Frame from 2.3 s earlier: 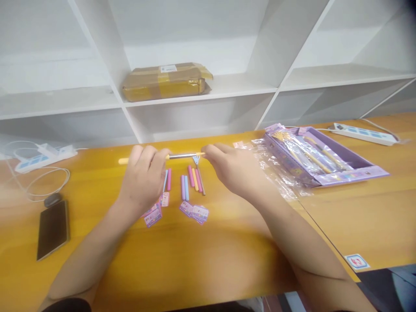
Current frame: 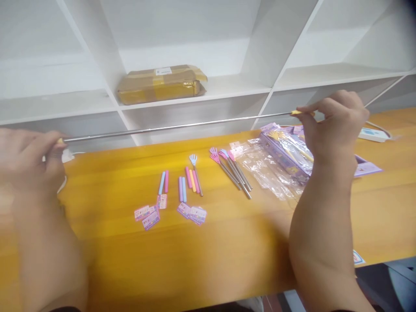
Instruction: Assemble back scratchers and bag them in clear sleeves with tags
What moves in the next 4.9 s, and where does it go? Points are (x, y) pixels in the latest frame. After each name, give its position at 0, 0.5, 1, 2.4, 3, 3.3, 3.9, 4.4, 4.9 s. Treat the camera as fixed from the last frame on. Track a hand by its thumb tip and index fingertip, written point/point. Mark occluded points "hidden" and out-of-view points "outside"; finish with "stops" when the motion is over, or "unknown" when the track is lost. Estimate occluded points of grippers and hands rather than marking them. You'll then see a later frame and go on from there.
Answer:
yellow telescopic back scratcher: (170, 127) (166, 134) (166, 160) (160, 163) (162, 127) (189, 121) (185, 123) (187, 124) (195, 126)
left hand: (66, 142)/(64, 143) (84, 141)/(80, 145) (155, 163)/(166, 155) (155, 166)/(158, 163) (80, 145)/(81, 140) (72, 141)/(67, 138) (77, 141)/(71, 138) (77, 139)/(74, 137) (96, 142)/(92, 144)
right hand: (300, 109)/(296, 113) (280, 111)/(280, 122) (204, 147)/(202, 159) (198, 155)/(200, 166) (273, 107)/(271, 120) (320, 100)/(328, 107) (305, 108)/(314, 110) (311, 116)/(309, 111) (306, 108)/(314, 114)

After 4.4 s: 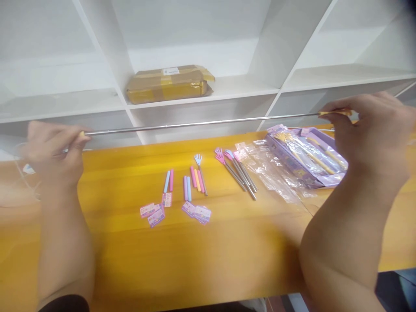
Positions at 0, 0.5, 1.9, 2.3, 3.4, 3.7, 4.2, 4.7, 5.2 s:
yellow telescopic back scratcher: (195, 123) (203, 125) (195, 179) (235, 196) (214, 197) (235, 196) (218, 191) (228, 183) (223, 186)
clear plastic sleeve: hidden hidden hidden hidden (203, 179) (204, 170) (179, 138) (195, 178) (195, 176)
left hand: (90, 135)/(87, 134) (106, 139)/(102, 140) (191, 182)/(191, 176) (257, 211)/(245, 199) (201, 195)/(208, 193) (193, 192)/(209, 181) (174, 172)/(186, 146) (204, 198)/(222, 182) (201, 181)/(205, 171)
right hand: (322, 117)/(320, 112) (317, 108)/(325, 115) (328, 113)/(312, 122) (358, 116)/(323, 136) (200, 204)/(199, 191) (222, 194)/(212, 193) (217, 191)/(213, 198) (214, 181)/(209, 183) (212, 187)/(209, 192)

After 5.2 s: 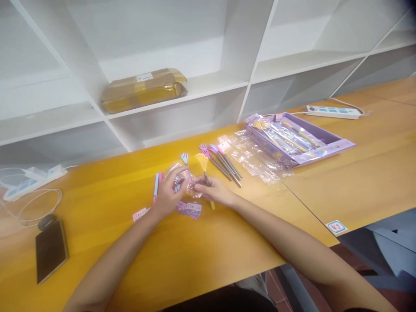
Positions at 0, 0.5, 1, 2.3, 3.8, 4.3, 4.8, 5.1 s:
yellow telescopic back scratcher: (207, 180) (200, 182) (202, 177) (197, 182) (169, 169) stops
clear plastic sleeve: (180, 176) (163, 163) (165, 165) (178, 173) (142, 155) (145, 147) (140, 152) (142, 149)
left hand: (186, 180)/(188, 169) (170, 167)/(160, 151) (175, 170)/(166, 155) (191, 183)/(184, 165) (174, 169)/(181, 168) (171, 169)/(174, 155) (152, 160)/(160, 152) (163, 168)/(175, 161)
right hand: (196, 183)/(196, 189) (197, 182)/(197, 189) (201, 178)/(200, 184) (196, 185)/(193, 189) (196, 185)/(192, 191) (194, 189)/(194, 197) stops

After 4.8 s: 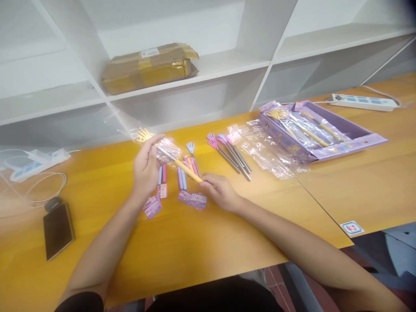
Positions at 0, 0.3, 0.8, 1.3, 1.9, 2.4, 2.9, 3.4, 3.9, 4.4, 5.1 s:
yellow telescopic back scratcher: (173, 159) (173, 156) (179, 157) (185, 152) (181, 155) (174, 157) (172, 157) (171, 155) (180, 158) (179, 155) (182, 152)
clear plastic sleeve: (143, 137) (145, 133) (144, 147) (149, 146) (130, 142) (153, 147) (162, 152) (167, 150) (178, 154) (173, 148) (176, 146)
left hand: (156, 146)/(165, 138) (168, 156)/(181, 149) (176, 163)/(191, 163) (153, 146)/(162, 138) (146, 147)/(144, 128) (179, 162)/(185, 153) (183, 163)/(182, 155) (186, 160)/(181, 148) (195, 170)/(194, 161) (198, 176)/(198, 158) (204, 186)/(205, 176)
right hand: (200, 182)/(201, 190) (199, 182)/(200, 188) (215, 166)/(212, 176) (220, 159)/(219, 170) (215, 162)/(213, 171) (204, 176)/(204, 183) (206, 179)/(200, 183) (200, 192)/(198, 183) (203, 187)/(203, 187) (200, 184)/(203, 183) (203, 177)/(208, 178)

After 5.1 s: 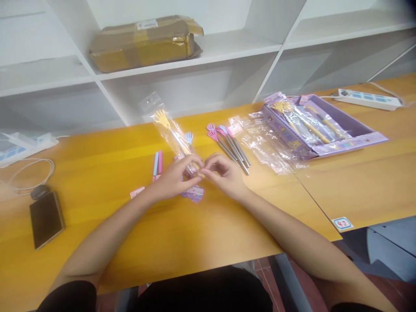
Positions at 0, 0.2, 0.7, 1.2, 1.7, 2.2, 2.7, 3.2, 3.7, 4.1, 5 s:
yellow telescopic back scratcher: (179, 142) (181, 143) (184, 143) (186, 146) (190, 146) (189, 142) (192, 159) (178, 179) (180, 186) (178, 190) (184, 207)
clear plastic sleeve: (173, 134) (175, 136) (179, 136) (181, 136) (185, 136) (184, 131) (193, 153) (177, 170) (183, 181) (182, 185) (187, 203)
purple paper tag: (196, 193) (196, 193) (196, 193) (196, 193) (196, 193) (196, 193) (196, 193) (196, 193) (196, 193) (195, 192) (194, 179)
left hand: (201, 179)/(203, 169) (200, 178)/(204, 168) (203, 175)/(202, 164) (203, 180)/(206, 167) (201, 181)/(204, 169) (200, 180)/(196, 180) (189, 157)/(192, 145) (164, 138)/(162, 130) (172, 142)/(171, 139) (173, 141)/(171, 145) (187, 154)/(187, 159)
right hand: (201, 170)/(206, 171) (201, 168)/(207, 169) (202, 168)/(209, 164) (203, 171)/(209, 181) (206, 170)/(209, 184) (205, 170)/(207, 184) (195, 189)/(193, 193) (193, 207)/(197, 210) (201, 175)/(203, 176) (196, 200)/(199, 187) (195, 181)/(195, 186)

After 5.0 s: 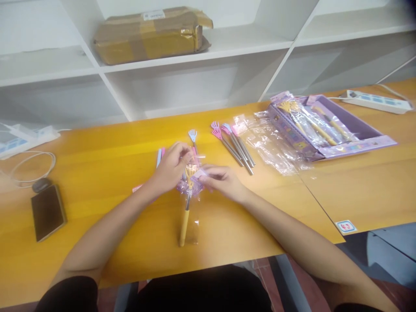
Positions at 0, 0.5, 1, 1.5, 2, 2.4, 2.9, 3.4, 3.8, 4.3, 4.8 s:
yellow telescopic back scratcher: (188, 205) (189, 216) (197, 234) (199, 233) (199, 231) (200, 233) (200, 230) (201, 230) (205, 225) stops
clear plastic sleeve: (190, 200) (192, 211) (200, 222) (201, 222) (202, 221) (203, 223) (202, 221) (204, 221) (209, 219) (207, 217) (206, 218)
purple paper tag: (202, 176) (202, 181) (215, 164) (211, 163) (210, 166) (204, 174) (201, 176) (205, 177) (209, 171) stops
left hand: (193, 151)/(192, 157) (186, 151)/(188, 155) (195, 162)/(203, 169) (205, 165)/(201, 161) (203, 163)/(199, 161) (202, 163)/(198, 160) (202, 163)/(197, 161) (205, 162)/(199, 162) (209, 180)/(209, 177) (208, 176)/(207, 172) (205, 169)/(202, 173)
right hand: (200, 179)/(199, 184) (196, 186)/(197, 189) (213, 166)/(209, 171) (209, 166)/(214, 164) (208, 168)/(206, 162) (205, 178)/(198, 175) (207, 177)/(201, 176) (203, 175)/(203, 161) (209, 164)/(209, 165) (209, 168)/(210, 172) (205, 172)/(209, 171)

